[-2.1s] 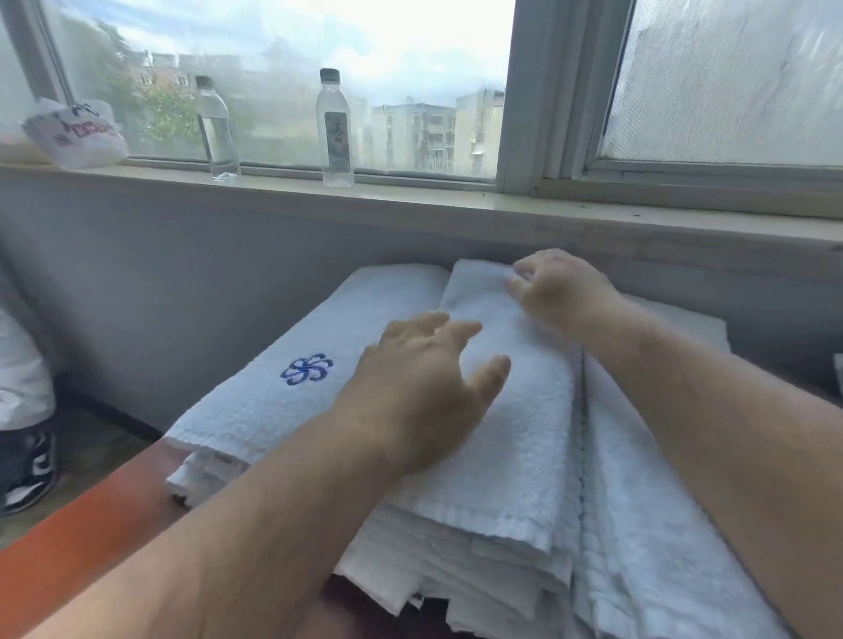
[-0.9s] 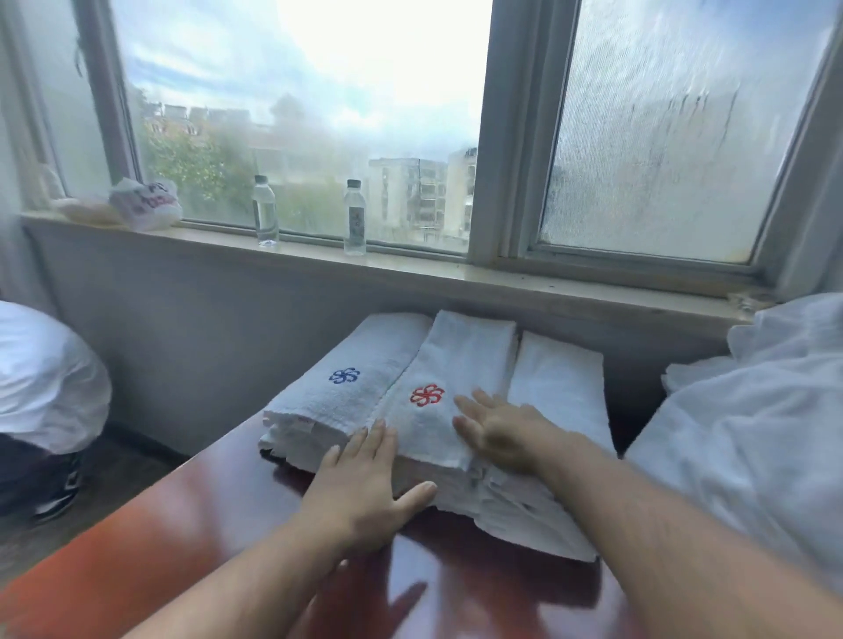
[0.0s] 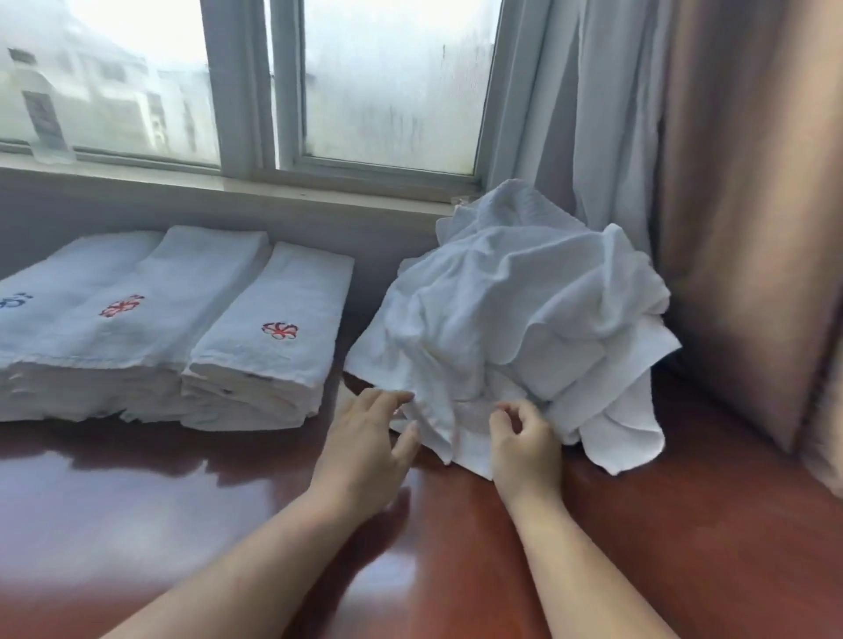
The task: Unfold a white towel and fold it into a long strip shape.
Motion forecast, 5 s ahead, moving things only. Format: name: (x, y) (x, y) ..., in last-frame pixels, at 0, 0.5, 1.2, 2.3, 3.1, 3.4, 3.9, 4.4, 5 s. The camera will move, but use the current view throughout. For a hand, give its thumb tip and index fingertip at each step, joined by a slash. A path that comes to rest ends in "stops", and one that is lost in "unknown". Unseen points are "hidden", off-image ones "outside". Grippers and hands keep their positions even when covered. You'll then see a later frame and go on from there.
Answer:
white towel with red flower logo: (494, 303) (474, 304) (477, 340) (489, 417) (398, 519) (416, 501) (409, 509) (404, 538) (391, 540)
left hand: (415, 419)/(412, 388) (401, 409)/(412, 375) (439, 444)/(434, 461) (416, 408)/(401, 338) (288, 470)/(325, 387) (423, 548)/(405, 483) (481, 530)/(505, 507) (453, 592)/(445, 505) (368, 571)/(345, 534)
right hand: (495, 413)/(485, 413) (499, 363)/(481, 373) (509, 354)/(500, 351) (450, 391)/(480, 338) (430, 480)/(469, 458) (495, 526)/(521, 472) (545, 561)/(545, 540) outside/(516, 582) (481, 601)/(508, 596)

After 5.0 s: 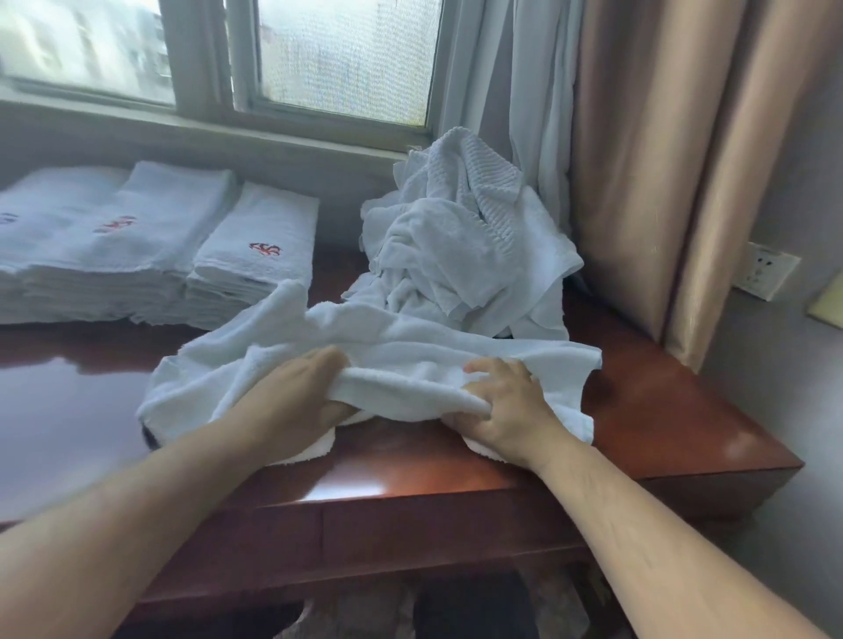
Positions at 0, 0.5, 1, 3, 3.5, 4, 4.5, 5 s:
white towel with red flower logo: (375, 369) (364, 404) (365, 374) (342, 354) (324, 389) (365, 416) (323, 416) (301, 408)
left hand: (358, 400)/(339, 381) (336, 439)/(313, 429) (327, 347)/(335, 305) unknown
right hand: (437, 413)/(456, 414) (419, 407)/(445, 423) (473, 341)/(480, 311) (382, 310)/(377, 349) (334, 346)/(356, 395) (474, 377)/(466, 341) (615, 408)/(613, 379) (524, 321)/(511, 334)

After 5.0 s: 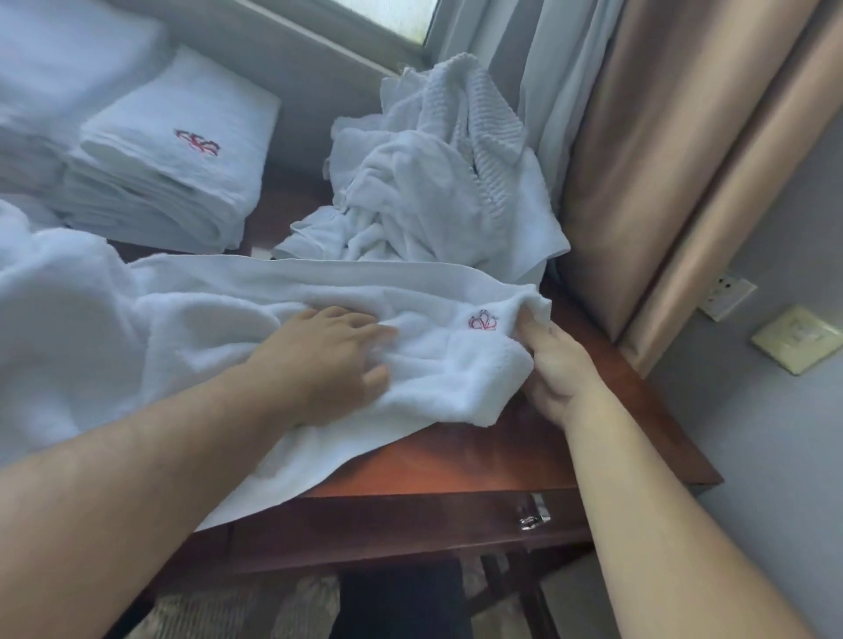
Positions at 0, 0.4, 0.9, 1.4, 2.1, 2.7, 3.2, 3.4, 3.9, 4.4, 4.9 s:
white towel with red flower logo: (224, 362) (244, 358) (235, 367) (229, 367) (226, 356) (277, 403) (301, 412) (313, 412) (319, 405) (318, 412) (314, 412)
left hand: (384, 362)/(400, 324) (394, 363)/(403, 335) (405, 455)/(429, 375) (434, 428)/(459, 402) (414, 406)/(419, 384) (437, 392)/(446, 342) (404, 308)/(409, 284) (406, 318)/(401, 289) (389, 314)/(399, 296) (392, 333)/(379, 325) (393, 326)/(379, 322)
right hand: (510, 303)/(488, 314) (568, 345)/(600, 375) (480, 363)/(477, 345) (490, 397)/(504, 417) (491, 353)/(495, 385) (501, 339)/(505, 355) (507, 332)/(524, 337) (494, 336)/(515, 363) (544, 324)/(548, 333) (552, 326)/(557, 329) (541, 332)/(547, 345)

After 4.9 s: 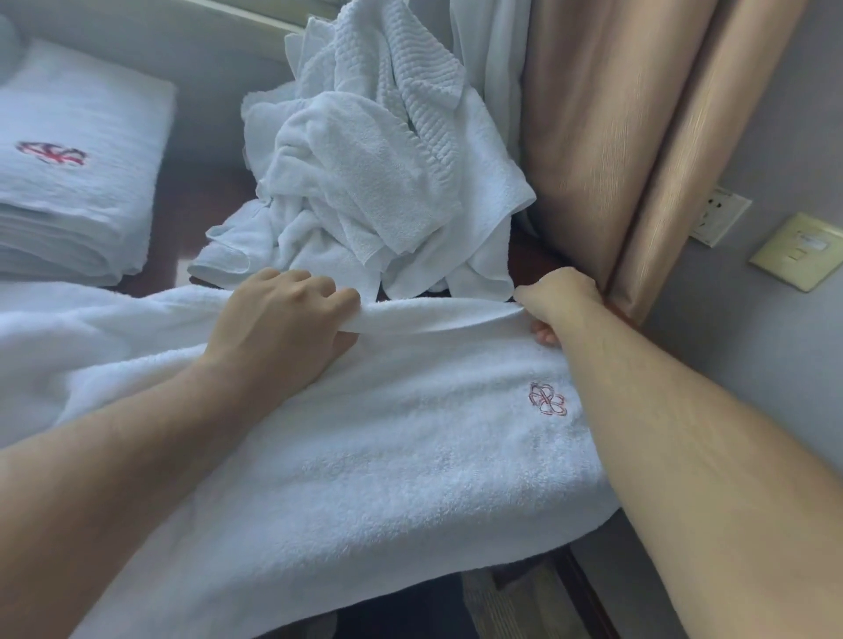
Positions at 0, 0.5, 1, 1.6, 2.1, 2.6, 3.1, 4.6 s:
white towel with red flower logo: (270, 441) (266, 438) (256, 470) (276, 432) (265, 452) (275, 452) (225, 438) (273, 431)
left hand: (339, 328)/(319, 328) (335, 319)/(326, 297) (363, 389)/(361, 377) (374, 327)/(339, 339) (363, 390)/(337, 387) (374, 394)/(373, 382) (353, 356)/(352, 301) outside
right hand: (518, 298)/(527, 311) (554, 285)/(537, 283) (591, 320)/(572, 334) (616, 307)/(600, 343) (617, 377)/(621, 373) (523, 327)/(517, 317) (490, 329)/(500, 319) (33, 434)/(92, 399)

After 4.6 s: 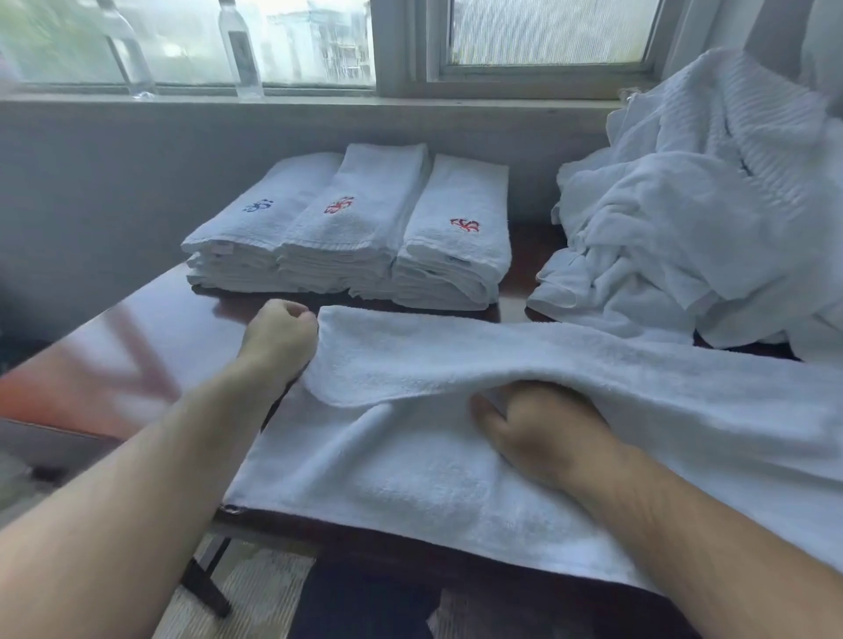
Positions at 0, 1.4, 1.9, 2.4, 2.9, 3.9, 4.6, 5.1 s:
white towel with red flower logo: (606, 441) (602, 440) (615, 443) (593, 439) (633, 462) (599, 392) (626, 402) (595, 388)
left hand: (311, 316)/(309, 324) (345, 268)/(348, 258) (372, 319)/(381, 289) (473, 348)/(476, 322) (391, 435)/(408, 401) (365, 326)/(342, 334) (641, 398)/(637, 360) (783, 363)/(748, 375)
right hand: (472, 397)/(481, 384) (487, 361)/(482, 366) (484, 400)/(485, 403) (568, 356)/(570, 333) (414, 519)/(430, 421) (564, 346)/(593, 367) (740, 427)/(756, 416) outside

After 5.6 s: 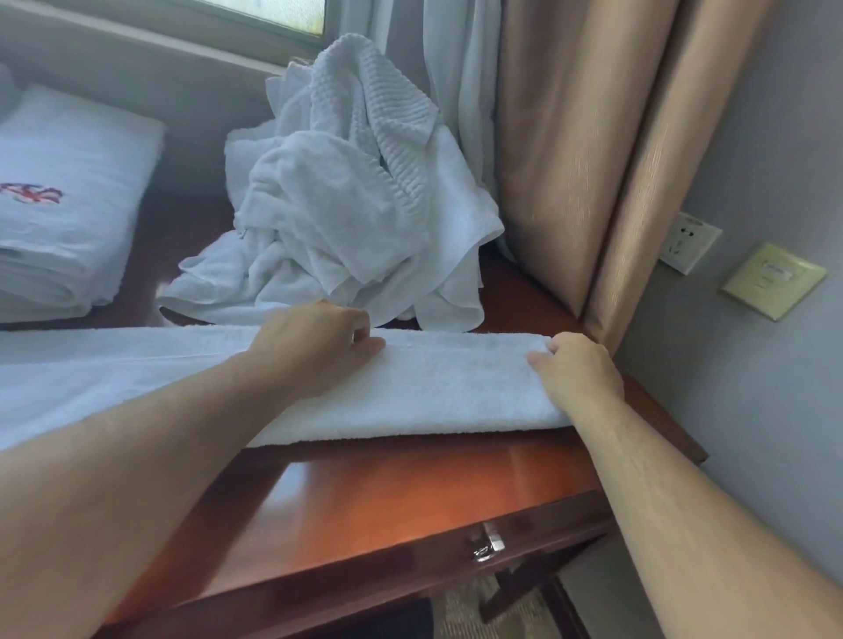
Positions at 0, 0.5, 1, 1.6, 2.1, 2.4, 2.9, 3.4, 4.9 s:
white towel with red flower logo: (237, 382) (191, 395) (208, 394) (190, 397) (146, 425) (139, 432) (190, 427) (348, 398) (428, 394)
left hand: (379, 332)/(354, 342) (96, 361)/(71, 365) outside outside outside outside outside (344, 257)/(357, 302) (416, 402)/(417, 336)
right hand: (537, 348)/(544, 359) (205, 373)/(223, 363) (54, 353)/(101, 361) outside/(4, 410) outside outside (65, 328)/(66, 371) (419, 270)/(331, 313) (554, 354)/(555, 365)

